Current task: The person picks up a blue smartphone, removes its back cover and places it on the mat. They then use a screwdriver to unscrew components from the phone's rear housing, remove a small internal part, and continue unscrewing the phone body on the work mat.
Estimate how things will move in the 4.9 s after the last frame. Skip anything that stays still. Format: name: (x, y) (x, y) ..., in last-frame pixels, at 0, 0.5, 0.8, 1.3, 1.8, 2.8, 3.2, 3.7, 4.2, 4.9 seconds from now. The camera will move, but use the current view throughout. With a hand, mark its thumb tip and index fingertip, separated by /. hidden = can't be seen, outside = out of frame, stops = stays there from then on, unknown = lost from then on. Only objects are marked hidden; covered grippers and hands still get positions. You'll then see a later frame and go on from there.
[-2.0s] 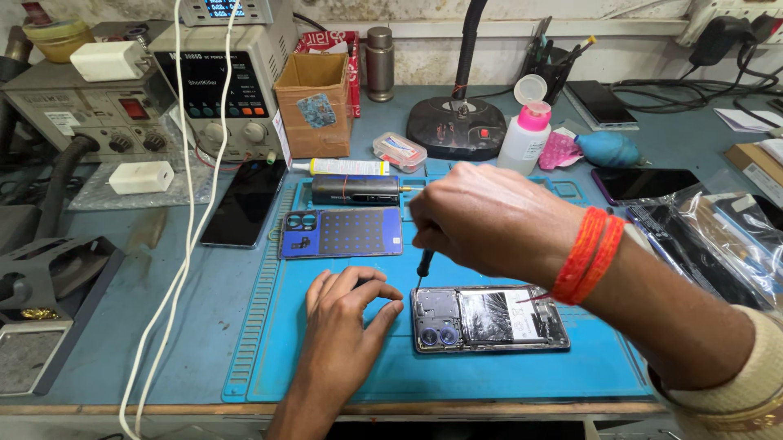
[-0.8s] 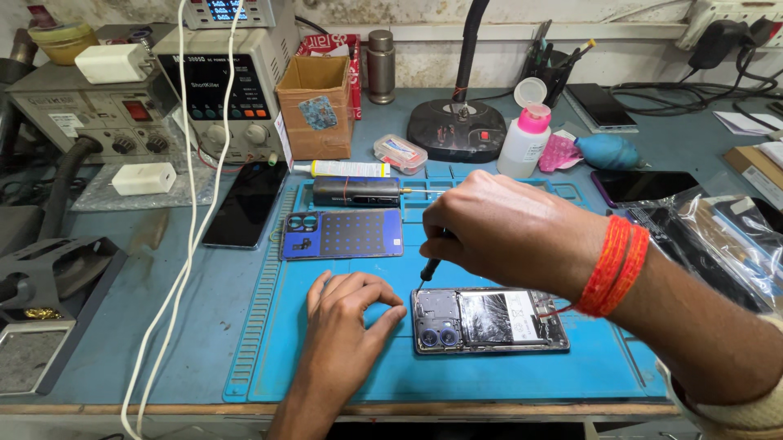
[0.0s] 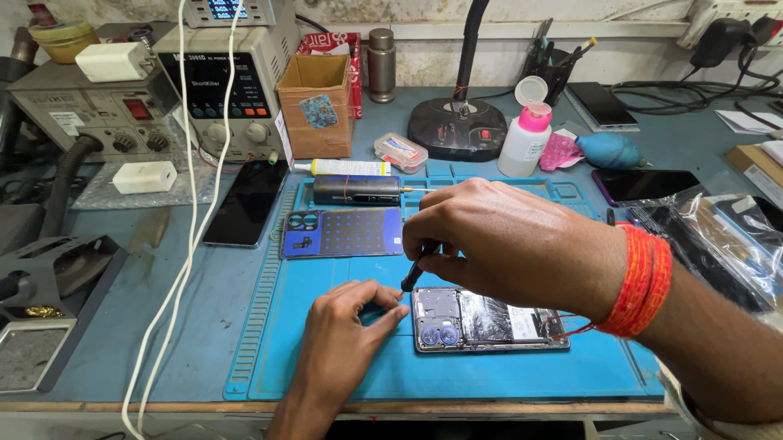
black precision screwdriver: (422, 260) (449, 253) (445, 253) (446, 255) (443, 253) (448, 251) (448, 250) (473, 254) (479, 255) (471, 257)
left hand: (404, 310)/(389, 306) (401, 309)/(387, 306) (402, 308)/(387, 305) (400, 308)/(384, 306) (395, 306)/(384, 301) (375, 296)/(374, 286) (427, 295)/(428, 278) (422, 298)/(419, 293) (375, 292)/(367, 290) (350, 294)/(345, 291)
right hand: (428, 268)/(419, 258) (446, 248)/(449, 240) (440, 243)/(446, 235) (443, 255)/(457, 223) (432, 257)/(432, 248) (437, 252)/(431, 238) (453, 255)/(439, 243) (467, 251)/(470, 240) (475, 253)/(478, 243) (460, 255)/(465, 242)

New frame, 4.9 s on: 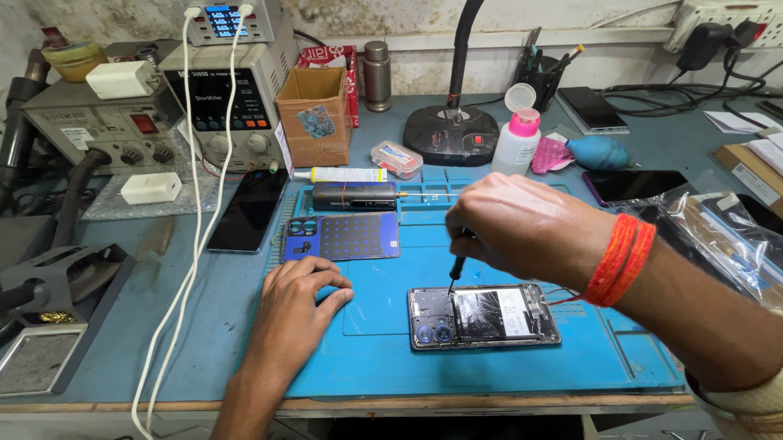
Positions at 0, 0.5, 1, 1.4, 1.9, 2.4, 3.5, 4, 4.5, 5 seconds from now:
black precision screwdriver: (461, 257) (465, 255) (460, 252) (467, 240) (458, 240) (461, 238) (456, 236) (454, 235) (455, 236) (461, 234)
left hand: (349, 296)/(344, 293) (364, 290)/(359, 271) (444, 303)/(443, 281) (450, 276)/(457, 224) (460, 277)/(451, 218) (466, 272)/(453, 211) (459, 279)/(451, 222) (454, 276)/(449, 222) (448, 295)/(457, 242) (436, 304)/(448, 285)
right hand: (450, 255)/(456, 242) (455, 263)/(468, 246) (442, 246)/(436, 209) (452, 243)/(443, 181) (462, 248)/(453, 192) (456, 246)/(454, 190) (453, 248)/(452, 188) (451, 253)/(450, 187) (454, 252)/(456, 185) (456, 247)/(462, 179)

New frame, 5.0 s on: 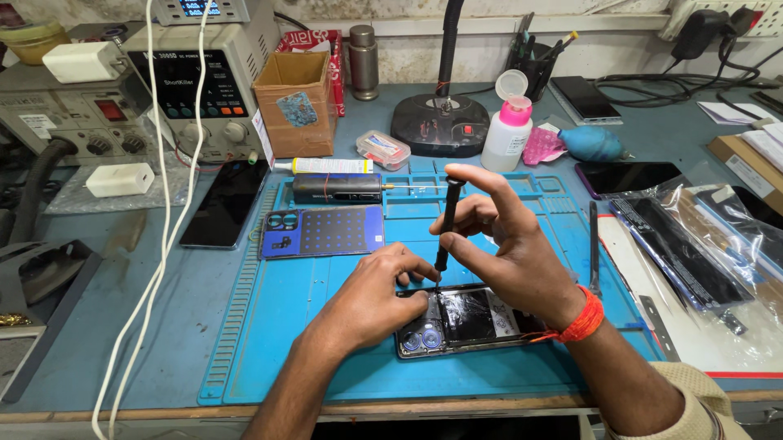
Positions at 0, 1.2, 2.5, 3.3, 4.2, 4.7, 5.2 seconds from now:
black precision screwdriver: (447, 229) (439, 232) (426, 254) stops
left hand: (422, 302)/(435, 281) (334, 285)/(335, 277) (419, 357)/(414, 273) (439, 289)/(416, 223) (436, 298)/(415, 225) (432, 303)/(406, 216) (425, 299)/(409, 221)
right hand: (442, 243)/(448, 170) (436, 244)/(459, 177) (420, 268)/(429, 201) (418, 268)/(422, 202) (415, 274)/(417, 202) (422, 272)/(421, 202) (425, 273)/(425, 205)

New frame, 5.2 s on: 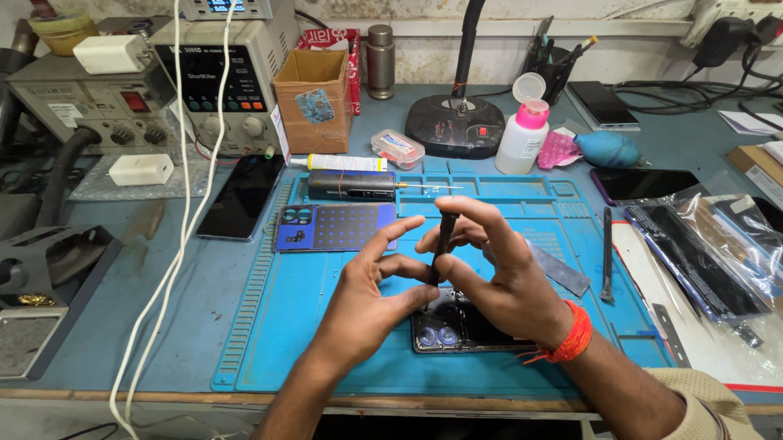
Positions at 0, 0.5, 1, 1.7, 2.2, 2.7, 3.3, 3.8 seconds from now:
black precision screwdriver: (440, 254) (435, 254) (440, 252) (440, 253) (445, 246) (447, 252) (436, 273) (433, 272)
left hand: (437, 297)/(423, 219) (442, 300)/(425, 226) (426, 324)/(421, 294) (415, 322)/(419, 296) (419, 324)/(416, 304) (409, 309)/(398, 303) (352, 289)/(350, 281) (363, 286)/(365, 256)
right hand: (438, 271)/(441, 203) (428, 275)/(435, 200) (435, 268)/(444, 193) (434, 269)/(442, 196) (439, 265)/(457, 191) (440, 268)/(456, 197) (426, 292)/(433, 225) (429, 294)/(432, 228)

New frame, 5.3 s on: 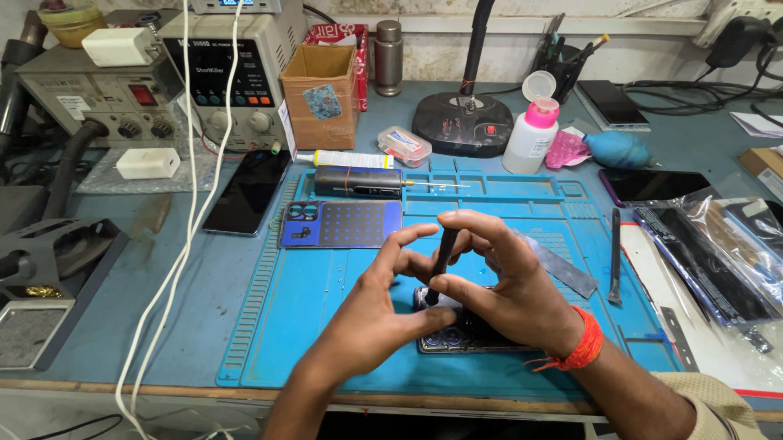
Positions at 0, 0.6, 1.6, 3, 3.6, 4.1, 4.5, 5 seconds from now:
black precision screwdriver: (440, 265) (437, 269) (438, 268) (439, 281) (438, 285) (432, 288) (439, 291) (440, 292)
left hand: (449, 317)/(438, 236) (430, 315)/(428, 235) (447, 319)/(432, 241) (379, 306)/(372, 300) (381, 297)/(377, 248) (456, 334)/(429, 250) (443, 337)/(436, 254) (450, 346)/(434, 250)
right hand: (433, 291)/(438, 216) (439, 291)/(439, 223) (431, 295)/(437, 220) (435, 311)/(440, 233) (433, 320)/(440, 244) (438, 314)/(431, 248) (445, 311)/(439, 246) (436, 315)/(438, 246)

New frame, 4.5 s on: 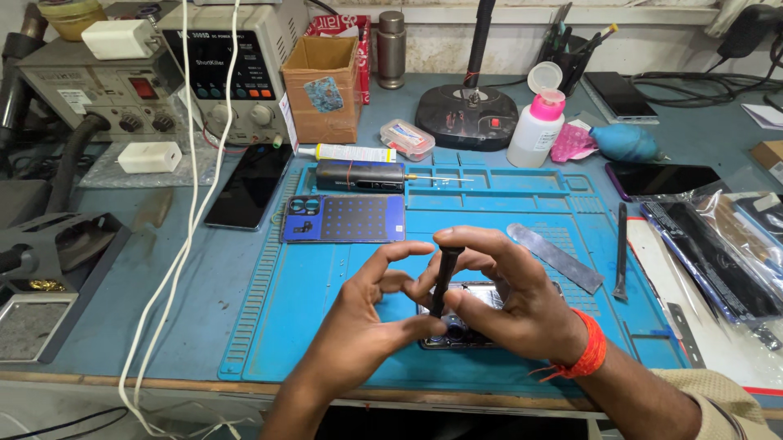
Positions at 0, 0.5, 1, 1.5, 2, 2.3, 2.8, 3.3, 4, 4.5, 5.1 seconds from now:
black precision screwdriver: (442, 286) (442, 287) (442, 286) (441, 285) (442, 284) (443, 281) (470, 265) (456, 285) stops
left hand: (445, 332)/(438, 248) (452, 342)/(436, 245) (454, 342)/(441, 247) (449, 345)/(439, 250) (435, 352)/(430, 270) (423, 355)/(421, 306) (416, 334)/(407, 324) (364, 287)/(361, 280) (466, 330)/(454, 246) (457, 331)/(443, 243) (471, 333)/(447, 238)
right hand: (447, 306)/(442, 241) (438, 311)/(440, 240) (438, 307)/(438, 236) (442, 303)/(438, 236) (439, 305)/(439, 233) (441, 300)/(444, 231) (458, 283)/(476, 212) (446, 290)/(450, 232) (457, 299)/(460, 248) (458, 294)/(448, 241) (454, 297)/(446, 239)

